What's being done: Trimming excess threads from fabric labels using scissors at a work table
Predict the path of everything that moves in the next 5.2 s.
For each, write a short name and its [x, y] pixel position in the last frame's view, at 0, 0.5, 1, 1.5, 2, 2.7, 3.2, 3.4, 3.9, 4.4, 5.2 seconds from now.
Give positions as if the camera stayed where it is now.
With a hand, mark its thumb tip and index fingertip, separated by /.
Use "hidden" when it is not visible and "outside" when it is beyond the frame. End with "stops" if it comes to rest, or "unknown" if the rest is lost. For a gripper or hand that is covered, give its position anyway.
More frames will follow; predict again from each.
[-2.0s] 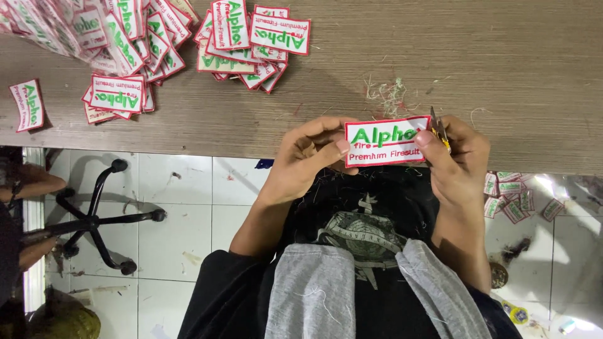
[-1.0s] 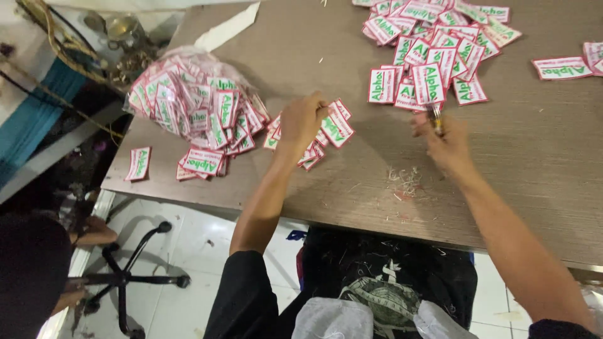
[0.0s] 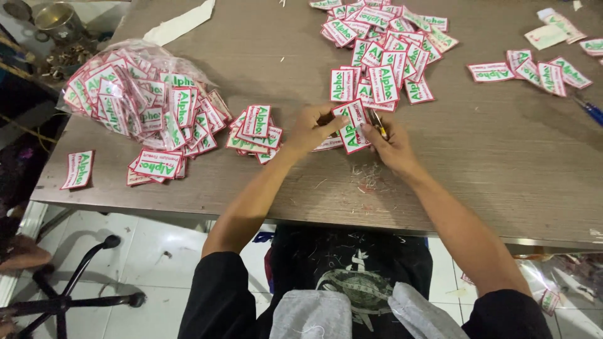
yellow-handled thread snips: [377, 122] [378, 127] [375, 130] [404, 109] [382, 124] [377, 125] [375, 127] [376, 126] [378, 125] [385, 123] [386, 128]
red-bordered Alpha fabric label: [352, 126] [359, 133] [354, 141] [361, 142] [362, 131] [365, 122] [363, 120] [366, 124] [365, 123] [365, 121] [366, 129]
left hand: [346, 116]/[344, 122] [350, 118]/[349, 116] [349, 125]/[351, 128] [351, 129]/[354, 129] [349, 123]/[350, 117] [354, 123]/[358, 115] [354, 123]/[355, 120] [353, 123]/[360, 121] [353, 116]/[357, 116] [356, 122]/[356, 115] [357, 123]/[357, 118]
right hand: [363, 127]/[364, 129] [363, 131]/[373, 124] [365, 128]/[377, 130] [391, 107]/[389, 121] [372, 128]/[382, 123] [367, 129]/[380, 125] [364, 129]/[379, 125] [365, 129]/[380, 126] [366, 124]/[380, 122] [372, 123]/[385, 120] [373, 126]/[382, 127]

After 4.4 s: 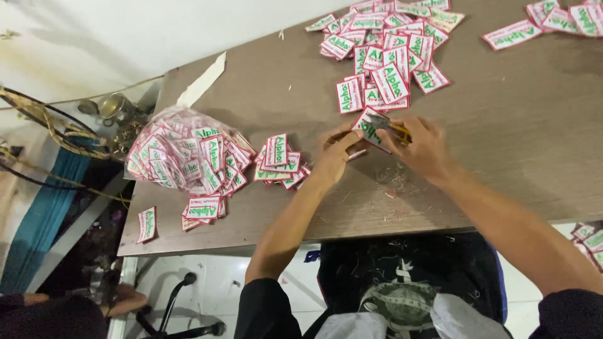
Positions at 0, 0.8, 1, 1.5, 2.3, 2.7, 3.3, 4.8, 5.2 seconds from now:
yellow-handled thread snips: [393, 126] [397, 131] [390, 133] [404, 126] [421, 96] [400, 126] [402, 129] [390, 129] [388, 129]
red-bordered Alpha fabric label: [374, 129] [377, 136] [375, 139] [378, 140] [369, 143] [352, 137] [355, 137] [367, 115] [366, 116]
left hand: [365, 132]/[364, 125] [366, 133]/[366, 128] [364, 133]/[363, 128] [367, 133]/[368, 128] [363, 135]/[357, 126] [357, 133]/[359, 126] [360, 134]/[364, 127] [362, 137]/[366, 138] [360, 139]/[365, 139]
right hand: [380, 130]/[392, 123] [382, 132]/[392, 131] [380, 134]/[391, 129] [378, 135]/[395, 121] [405, 104]/[406, 113] [386, 128]/[389, 132] [385, 126]/[389, 133] [379, 132]/[399, 126] [379, 138]/[391, 124]

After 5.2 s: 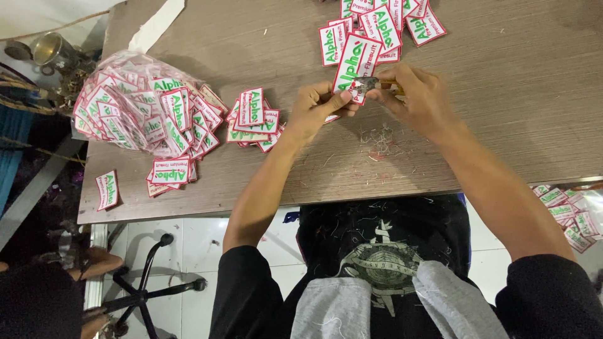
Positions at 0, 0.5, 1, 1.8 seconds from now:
yellow-handled thread snips: [380, 84] [385, 89] [384, 92] [421, 70]
red-bordered Alpha fabric label: [356, 68] [354, 64] [364, 73] [376, 74]
left hand: [349, 95]/[353, 95] [348, 93]/[354, 96] [349, 94]/[357, 93] [330, 80]/[353, 90]
right hand: [370, 94]/[384, 78] [375, 96]/[388, 86] [373, 105]/[387, 84] [388, 76]/[381, 86]

